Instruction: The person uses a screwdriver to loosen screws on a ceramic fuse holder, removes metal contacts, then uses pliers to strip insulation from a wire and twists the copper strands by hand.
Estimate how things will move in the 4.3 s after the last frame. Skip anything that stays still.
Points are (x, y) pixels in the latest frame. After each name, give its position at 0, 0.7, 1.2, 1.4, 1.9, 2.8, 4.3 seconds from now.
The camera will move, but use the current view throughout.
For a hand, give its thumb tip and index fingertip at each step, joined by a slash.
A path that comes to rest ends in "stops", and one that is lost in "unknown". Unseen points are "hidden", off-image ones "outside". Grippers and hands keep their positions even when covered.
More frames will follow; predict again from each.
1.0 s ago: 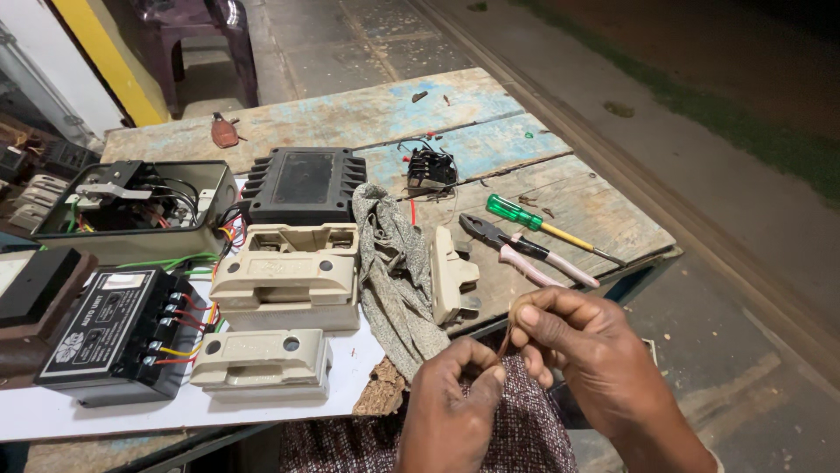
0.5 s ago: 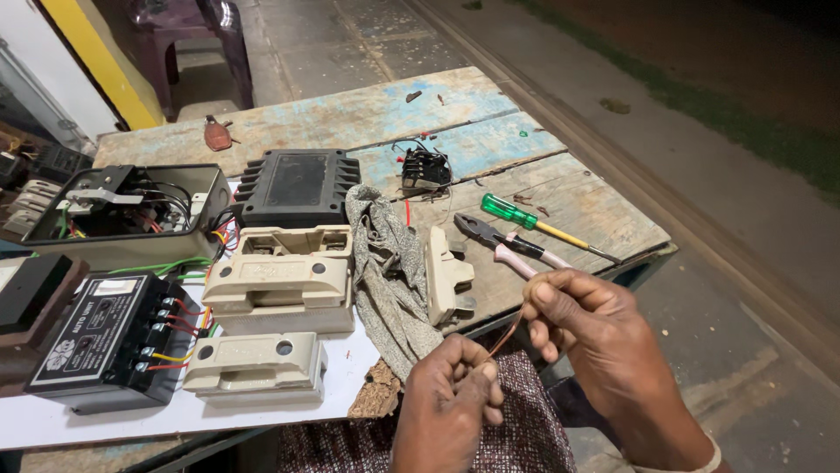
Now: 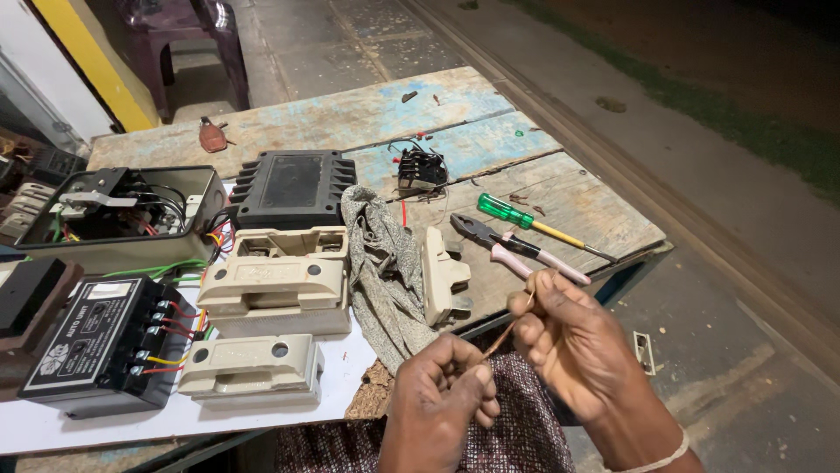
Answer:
thin copper wire strands: (503, 338) (523, 330) (501, 371) (489, 354) (488, 355) (496, 394) (498, 395)
left hand: (484, 372)/(488, 377) (481, 381)/(482, 386) (481, 374)/(490, 377) (487, 368)/(492, 371) (478, 359)/(484, 362) (475, 358)/(477, 362) (427, 351)/(438, 355)
right hand: (544, 277)/(535, 286) (573, 254)/(568, 269) (533, 299)/(526, 317) (514, 306)/(505, 323) (513, 314)/(496, 314) (502, 333)/(482, 339) (527, 315)/(514, 351)

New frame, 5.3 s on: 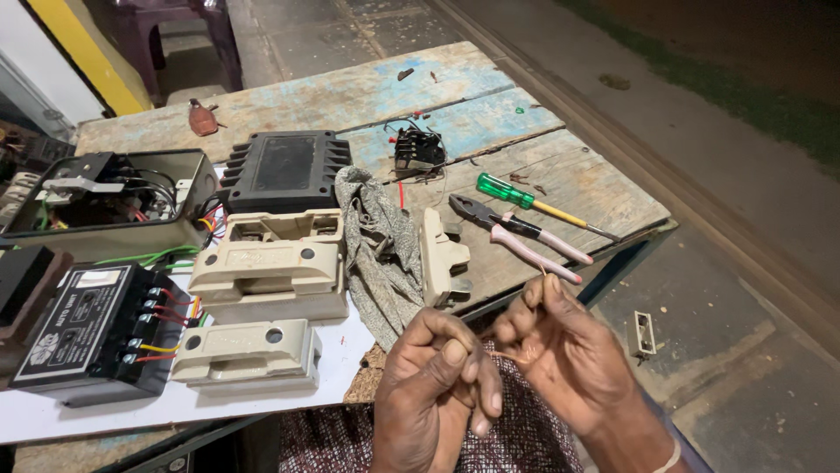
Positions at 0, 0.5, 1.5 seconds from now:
thin copper wire strands: (504, 356) (525, 339) (594, 347)
left hand: (453, 339)/(462, 347) (476, 345)/(475, 357) (535, 370)/(544, 372)
right hand: (555, 282)/(534, 303) (591, 255)/(573, 284) (626, 288)/(630, 324)

